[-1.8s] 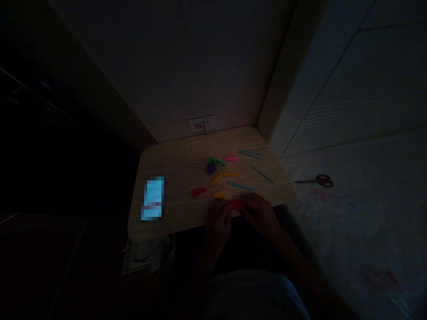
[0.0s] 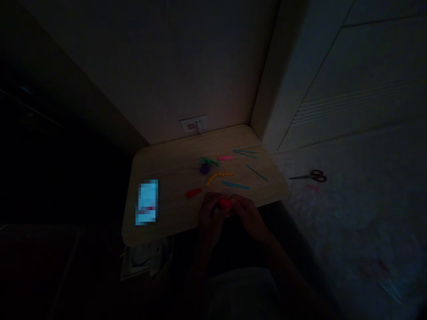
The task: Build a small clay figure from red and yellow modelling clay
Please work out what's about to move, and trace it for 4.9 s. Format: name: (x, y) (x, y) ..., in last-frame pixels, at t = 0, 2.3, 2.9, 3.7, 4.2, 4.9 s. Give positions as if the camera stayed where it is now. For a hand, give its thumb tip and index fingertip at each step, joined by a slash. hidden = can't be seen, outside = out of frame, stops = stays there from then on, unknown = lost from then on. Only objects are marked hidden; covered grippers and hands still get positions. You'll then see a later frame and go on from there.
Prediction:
red clay lump: (225, 204) hidden (201, 190) (198, 186) (206, 186) (212, 185)
left hand: (229, 206)/(227, 198) (186, 194)/(200, 160) (166, 178)/(197, 159) (180, 180)/(193, 183) (197, 181)/(207, 179) (214, 185)/(212, 175)

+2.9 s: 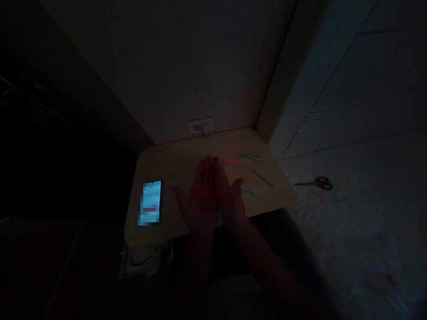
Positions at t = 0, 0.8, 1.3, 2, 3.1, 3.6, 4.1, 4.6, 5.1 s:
red clay lump: (209, 194) (207, 190) (214, 190) (219, 189) (225, 189) (227, 188) (237, 186) (231, 187) (252, 189)
left hand: (174, 181)/(205, 162) (189, 184)/(201, 187) (206, 185)/(215, 183) (221, 190)/(219, 179) (219, 190)/(218, 187) (226, 191)/(220, 187) (239, 194)/(231, 190) (232, 192)/(233, 196) (189, 190)/(186, 191)
right hand: (232, 186)/(214, 158) (245, 174)/(235, 184) (224, 195)/(221, 192) (230, 184)/(228, 187) (235, 184)/(230, 185) (228, 189)/(225, 188) (247, 177)/(235, 180) (233, 182)/(226, 183) (256, 176)/(249, 195)

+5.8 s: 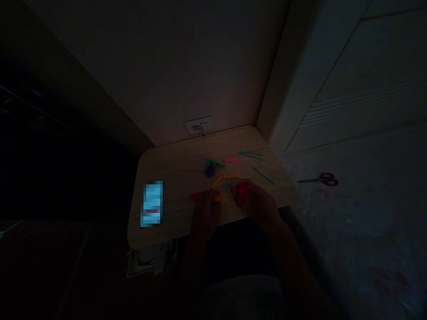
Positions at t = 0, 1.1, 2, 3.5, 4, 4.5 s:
red clay lump: (242, 190) (228, 199) (231, 186) hidden hidden hidden
short red clay strip: hidden hidden (181, 196) hidden (201, 204) (201, 204)
left hand: (217, 202)/(220, 193) (229, 205)/(227, 193) (183, 193)/(183, 189) (257, 203)/(246, 181) (219, 194)/(240, 178) unknown
right hand: (245, 184)/(241, 186) (229, 203)/(228, 192) (231, 190)/(232, 188) (189, 232)/(193, 191) (237, 218)/(232, 173) (220, 196)/(234, 172)

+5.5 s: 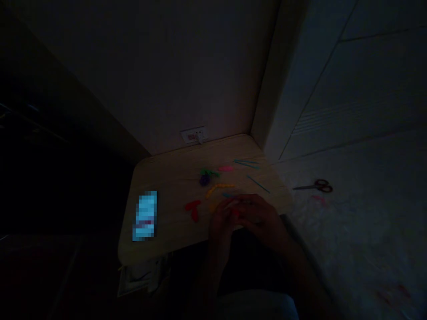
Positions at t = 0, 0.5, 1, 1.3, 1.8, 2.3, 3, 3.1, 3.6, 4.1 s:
red clay lump: (236, 213) (239, 215) (240, 220) (241, 217) (237, 214) (242, 206) (240, 201) (241, 202) (242, 202) (241, 198)
blue plastic clay knife: (232, 196) (232, 196) (232, 196) (232, 196) (232, 196) (238, 198) (249, 190) (251, 193) (252, 202) (249, 198)
left hand: (237, 211)/(234, 200) (234, 212)/(235, 205) (238, 214)/(236, 210) (238, 213)/(235, 212) (241, 214)/(240, 213) (241, 210)/(247, 207) (238, 203)/(242, 201) stops
right hand: (237, 217)/(231, 208) (237, 218)/(234, 211) (239, 222)/(235, 216) (241, 217)/(238, 214) (246, 207)/(242, 202) (247, 196)/(245, 197) (260, 195)/(257, 196) (260, 197)/(257, 197) (255, 200)/(253, 201) (246, 197)/(245, 198)

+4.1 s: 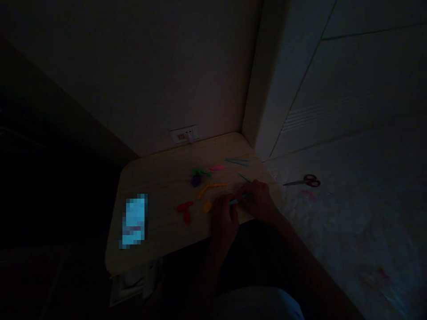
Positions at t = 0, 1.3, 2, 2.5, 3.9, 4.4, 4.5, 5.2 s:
red clay lump: (234, 198) (230, 198) (234, 200) (233, 200) (235, 203) (235, 204) (234, 203) (229, 206)
blue plastic clay knife: (240, 199) (236, 199) (236, 205) (237, 198) (243, 201) (243, 208) (242, 207) (236, 203)
right hand: (239, 198)/(238, 198) (239, 197)/(238, 198) (237, 200)/(238, 201) (240, 196)/(240, 197) (252, 204)/(246, 201) (243, 210)/(238, 210) (243, 211)/(237, 211) (240, 208)/(237, 211)

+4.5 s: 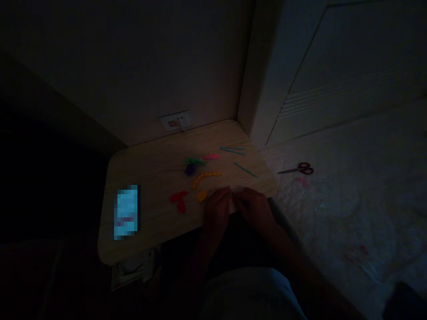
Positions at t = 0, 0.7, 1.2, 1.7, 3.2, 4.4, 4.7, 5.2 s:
blue plastic clay knife: (236, 196) (231, 192) (231, 195) (241, 188) (228, 202) (238, 193) (231, 195) (230, 193)
left hand: (229, 197)/(235, 194) (223, 198)/(230, 195) (223, 198)/(230, 194) (222, 199)/(230, 187) (222, 199)/(224, 196) (216, 207)/(224, 191) (215, 206)/(225, 193) (217, 208)/(228, 196)
right hand: (237, 199)/(232, 200) (235, 196)/(231, 199) (233, 198)/(228, 201) (245, 193)/(243, 193) (231, 203)/(229, 207) (242, 195)/(237, 197) (232, 199)/(229, 201) (232, 194)/(229, 199)

